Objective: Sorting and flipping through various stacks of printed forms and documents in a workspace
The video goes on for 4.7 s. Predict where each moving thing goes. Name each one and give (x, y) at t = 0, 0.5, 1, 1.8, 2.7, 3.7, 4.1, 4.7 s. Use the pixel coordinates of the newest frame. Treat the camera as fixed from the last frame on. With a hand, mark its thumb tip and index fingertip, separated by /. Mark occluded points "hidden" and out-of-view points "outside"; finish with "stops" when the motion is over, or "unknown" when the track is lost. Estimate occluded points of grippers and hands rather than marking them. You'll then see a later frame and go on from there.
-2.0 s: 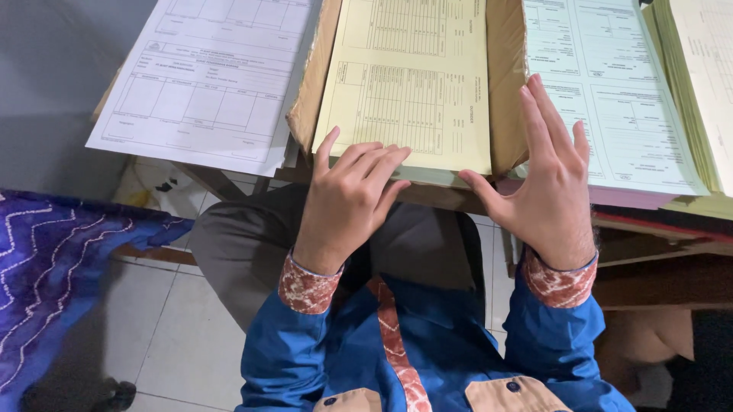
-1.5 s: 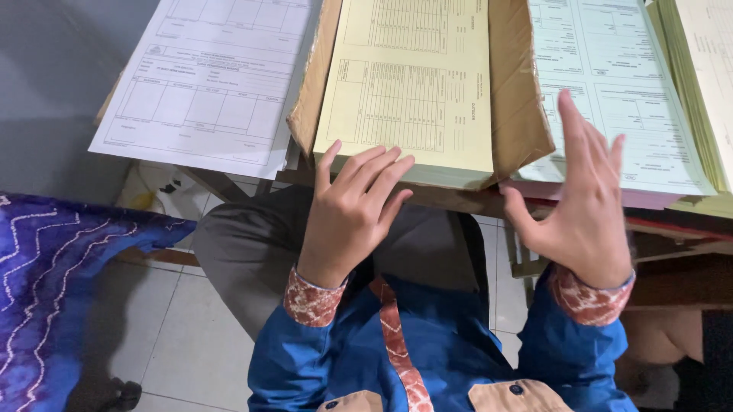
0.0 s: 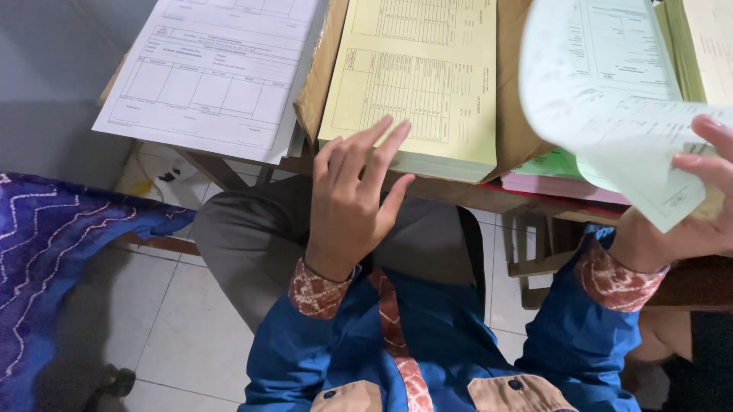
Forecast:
light green four-panel form: (601, 103) (542, 111) (475, 126) (417, 53) (414, 54) (390, 66) (390, 66) hidden
white receipt form: (214, 55) (214, 55) (214, 55) (214, 55) (214, 55) (146, 61) (220, 60) (411, 62)
left hand: (411, 170)/(405, 127) (398, 128)/(395, 127) (453, 235)/(448, 242) (453, 166)/(437, 131) (367, 152)/(335, 70) (194, 130)/(184, 115) (357, 144)/(344, 135) (465, 178)/(472, 171)
right hand: (659, 143)/(678, 165) (718, 180)/(711, 172) (626, 108)/(725, 53) (475, 174)/(547, 98) (458, 164)/(536, 101) (469, 155)/(516, 116) (485, 145)/(518, 105) (490, 154)/(522, 99)

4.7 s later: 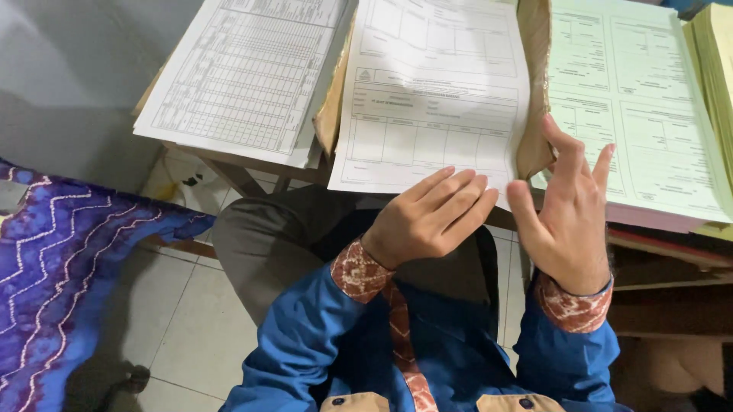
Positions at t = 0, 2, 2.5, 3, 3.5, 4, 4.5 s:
yellow lined form: hidden hidden hidden hidden (466, 103) (435, 98) (428, 89)
left hand: (485, 200)/(492, 193) (392, 216)/(384, 195) (391, 216)/(386, 197) (409, 216)/(406, 192) (422, 174)/(429, 168) (338, 179)/(327, 152) (378, 157)/(333, 116)

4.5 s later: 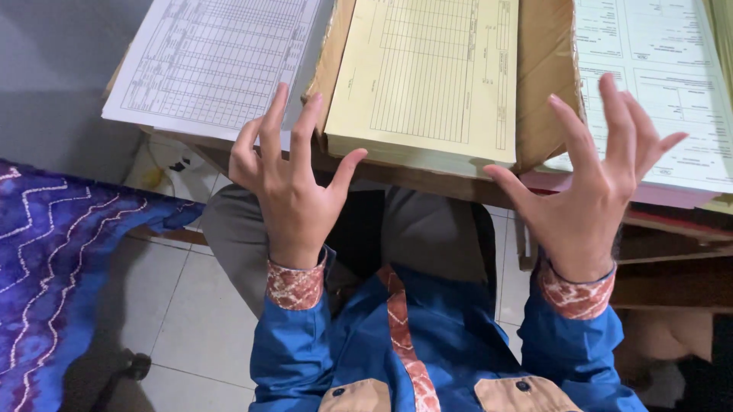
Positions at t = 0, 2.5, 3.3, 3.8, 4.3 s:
light green four-panel form: (647, 71) (638, 154) (517, 161) (492, 155) (434, 76)
left hand: (368, 145)/(317, 102) (386, 184)/(360, 151) (377, 199)/(378, 207) (460, 291)/(450, 300) (497, 165)/(521, 145)
right hand: (481, 163)/(548, 103) (635, 268)/(650, 210) (690, 231)/(657, 192) (634, 92)/(692, 66) (575, 141)/(597, 83)

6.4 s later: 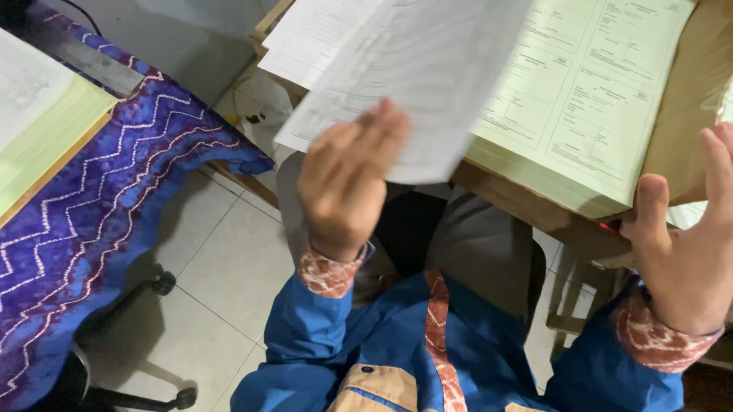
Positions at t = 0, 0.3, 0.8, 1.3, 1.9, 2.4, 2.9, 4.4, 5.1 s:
white form with dense table: (412, 69) (509, 92) (450, 121) (411, 171) (430, 145) (583, 161) (561, 152) (608, 114) (596, 108)
left hand: (358, 141)/(397, 122) (487, 182)/(488, 185) (416, 234)/(399, 187) (313, 183)/(316, 186) (266, 155)/(350, 105) (422, 235)/(429, 183) (404, 193)/(414, 165) (485, 187)/(474, 156) (486, 155)/(501, 161)
right hand: (646, 174)/(709, 132) (685, 178)/(716, 133) (683, 174)/(732, 135) (564, 159)/(630, 81) (576, 132)/(581, 123) (719, 117)/(724, 99) unknown

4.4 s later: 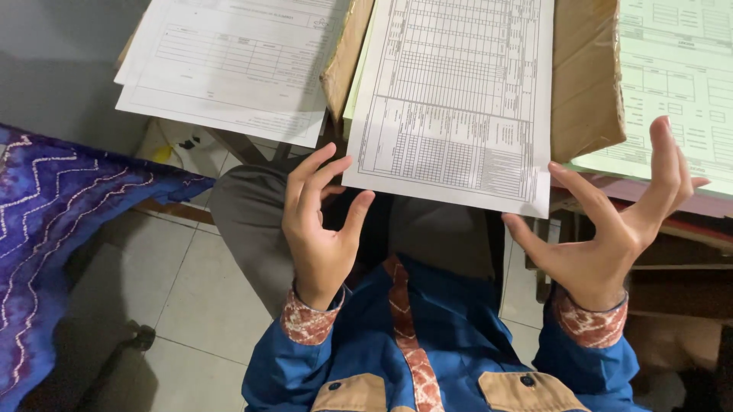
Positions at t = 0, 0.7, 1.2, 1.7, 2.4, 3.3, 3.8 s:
white form with dense table: (456, 80) (444, 76) (450, 87) (432, 73) (433, 69) (439, 61) (436, 73)
left hand: (369, 191)/(347, 162) (361, 155)/(377, 158) (389, 189)/(366, 110) (374, 170)/(325, 82) (370, 166)/(312, 75) (365, 160)/(327, 69) (380, 159)/(328, 69)
right hand: (509, 195)/(546, 170) (494, 205)/(532, 160) (492, 213)/(533, 158) (496, 184)/(541, 130) (492, 191)/(575, 101) (475, 177)/(557, 98) (464, 179)/(543, 100)

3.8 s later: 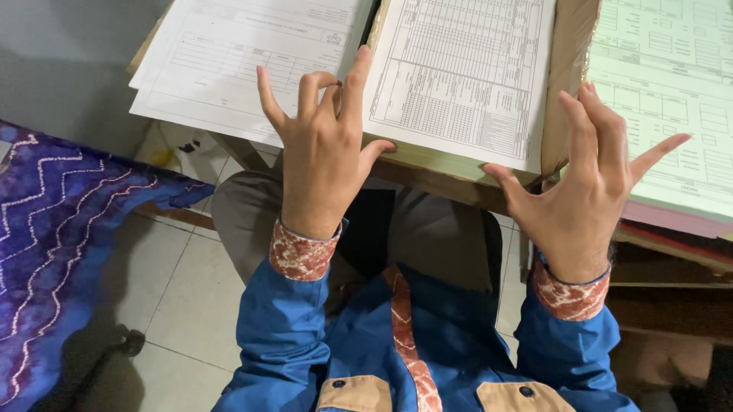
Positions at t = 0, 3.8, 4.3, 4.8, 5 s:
yellow form with black bar: hidden hidden (556, 91) (450, 88) (452, 88)
left hand: (398, 146)/(362, 49) (424, 183)/(409, 131) (428, 177)/(395, 129) (355, 163)/(371, 160) (327, 178)/(369, 159)

